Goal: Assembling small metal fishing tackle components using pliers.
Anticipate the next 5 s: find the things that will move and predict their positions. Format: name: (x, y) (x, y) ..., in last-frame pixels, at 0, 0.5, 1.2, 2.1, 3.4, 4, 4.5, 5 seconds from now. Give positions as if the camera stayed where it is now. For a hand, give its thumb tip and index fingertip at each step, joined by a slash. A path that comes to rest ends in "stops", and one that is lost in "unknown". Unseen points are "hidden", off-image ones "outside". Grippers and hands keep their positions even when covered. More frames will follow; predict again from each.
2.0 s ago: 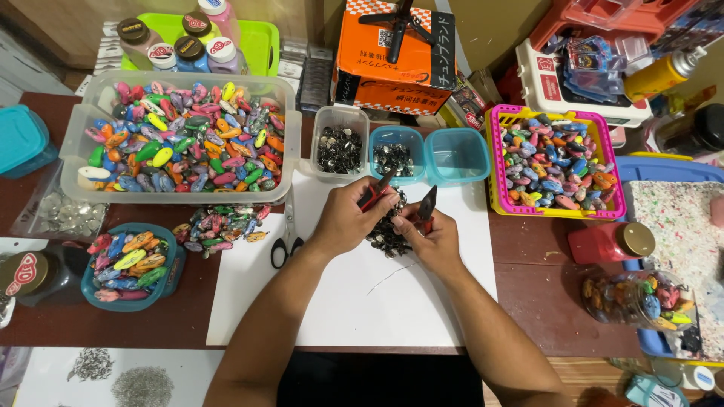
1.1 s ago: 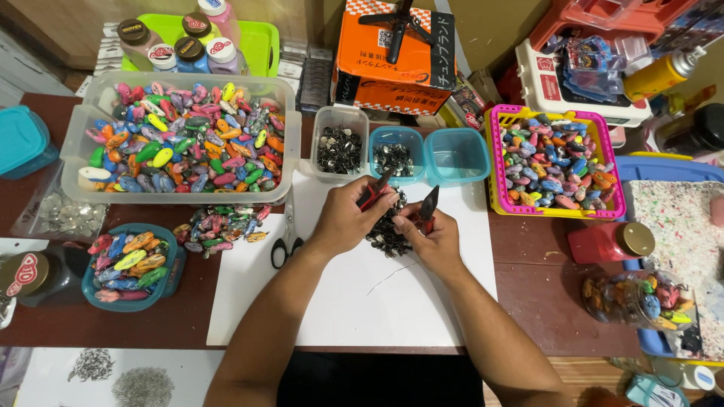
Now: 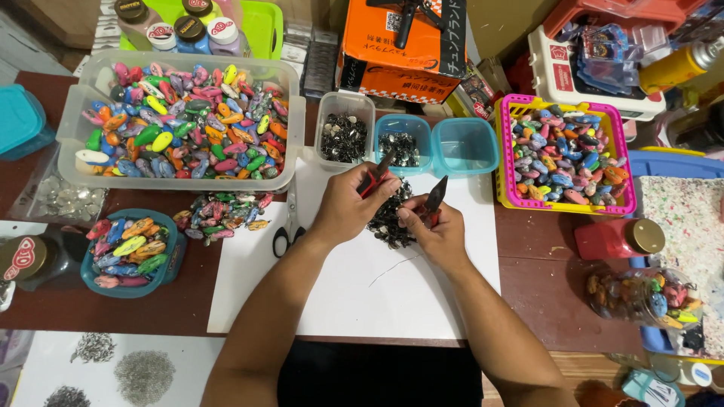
red and black pliers: (374, 179) (373, 178) (387, 182) (374, 248) (354, 248) stops
red and black long-nose pliers: (434, 202) (437, 199) (443, 206) (465, 178) (434, 199) (428, 202) (429, 205) (425, 207)
small metal spinner blade with swivel: (403, 205) (404, 204) (411, 197) hidden (394, 180) (401, 189) (395, 189) (395, 191)
left hand: (396, 180)/(393, 183) (396, 182)/(392, 183) (404, 190)/(400, 190) (393, 245)/(383, 223) (393, 188)/(402, 170) (397, 192)/(410, 176) (394, 196)/(408, 177) (392, 197)/(406, 183)
right hand: (402, 213)/(406, 208) (405, 211)/(407, 203) (412, 204)/(413, 199) (438, 190)/(434, 198) (433, 212)/(423, 189) (427, 211)/(416, 190) (426, 212)/(412, 194) (425, 221)/(419, 214)

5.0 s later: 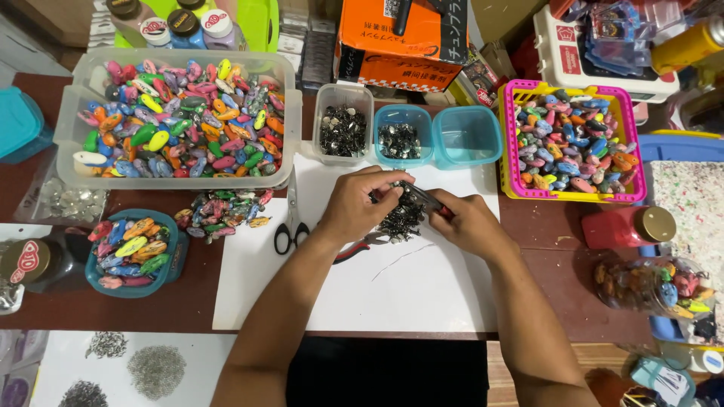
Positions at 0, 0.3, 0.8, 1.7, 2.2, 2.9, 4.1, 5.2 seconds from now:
red and black pliers: (358, 246) (358, 246) (358, 246) (358, 246) (358, 246) (358, 246) (358, 246) (369, 237)
red and black long-nose pliers: (431, 201) (434, 193) (445, 182) (446, 174) (434, 181) (460, 182) stops
small metal spinner blade with swivel: (400, 185) (384, 167) hidden hidden hidden hidden hidden hidden
left hand: (398, 192)/(412, 177) (381, 175)/(394, 157) (354, 148)/(358, 130) (387, 181)/(389, 174) (397, 187)/(402, 181) (419, 195)/(419, 185) (412, 186)/(416, 178) (362, 248)/(353, 230)
right hand: (431, 216)/(426, 208) (437, 206)/(427, 184) (438, 198)/(431, 178) (436, 190)/(437, 182) (431, 195)/(433, 187) (430, 187)/(429, 177) (426, 186)/(427, 178) (440, 183)/(441, 185)

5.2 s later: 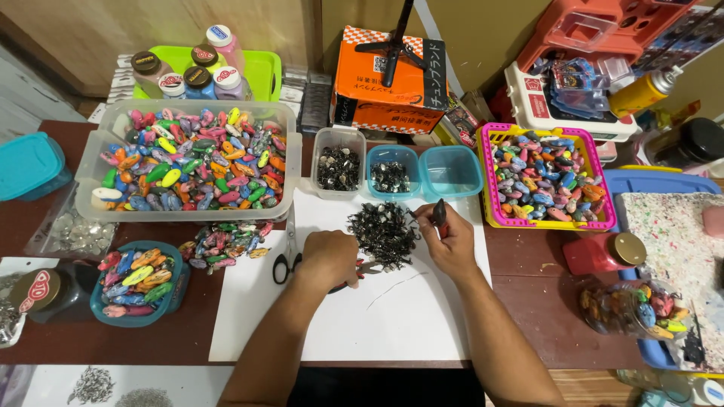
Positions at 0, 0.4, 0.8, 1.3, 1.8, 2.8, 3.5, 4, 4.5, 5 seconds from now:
red and black pliers: (359, 269) (362, 256) (371, 202) (376, 204) (378, 204) (386, 216) stops
left hand: (353, 281)/(344, 263) (363, 269)/(349, 268) (370, 201)/(380, 213) (380, 207)/(386, 205) (382, 211)/(390, 208) (394, 221)/(395, 219) (396, 224)/(395, 220) stops

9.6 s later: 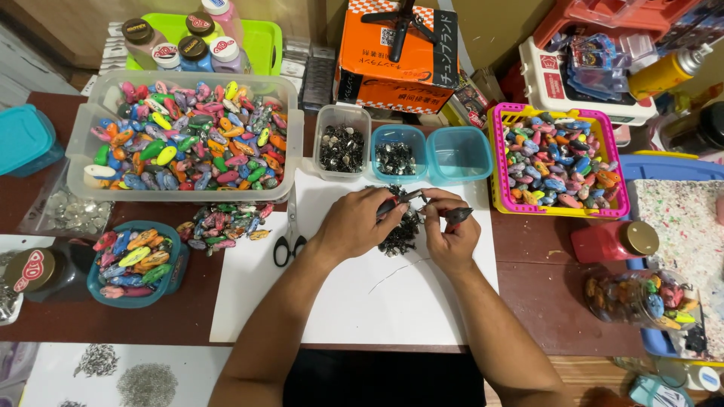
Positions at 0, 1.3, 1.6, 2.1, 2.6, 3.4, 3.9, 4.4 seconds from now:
red and black pliers: (393, 203) (394, 203) (393, 204) (394, 204) (394, 205) (360, 192) (364, 204) (367, 208)
red and black long-nose pliers: (456, 216) (457, 219) (458, 220) (460, 222) (459, 222) (412, 210) (428, 218) (427, 226)
small metal spinner blade with swivel: (420, 201) (419, 201) (419, 201) (418, 203) (419, 203) (390, 185) (397, 206) (395, 216)
left hand: (403, 206)/(392, 209) (403, 208)/(392, 210) (404, 208)/(392, 211) (402, 207)/(392, 211) (405, 209)/(394, 211) (371, 194)/(352, 201) (376, 205)/(353, 209) (377, 209)/(352, 215)
right hand: (430, 204)/(431, 208) (430, 206)/(431, 209) (430, 206)/(432, 210) (430, 207)/(433, 209) (429, 207)/(432, 209) (417, 230)/(410, 188) (429, 227)/(418, 205) (426, 232)/(412, 214)

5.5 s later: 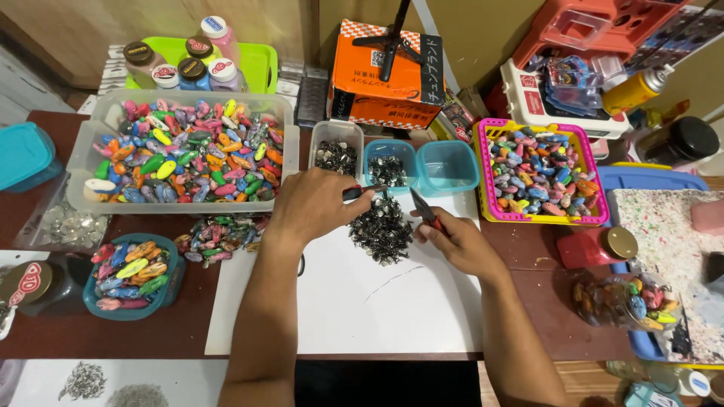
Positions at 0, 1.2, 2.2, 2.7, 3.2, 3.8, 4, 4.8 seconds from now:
red and black long-nose pliers: (425, 211) (395, 227) (397, 226) (431, 206) (433, 213) stops
left hand: (372, 188)/(342, 211) (373, 194)/(348, 210) (377, 194)/(357, 202) (376, 199)/(353, 206) stops
right hand: (422, 226)/(411, 219) (396, 245)/(393, 203) (392, 251)/(397, 199) (424, 215)/(416, 197) (431, 221)/(426, 213) (422, 220)/(417, 213) stops

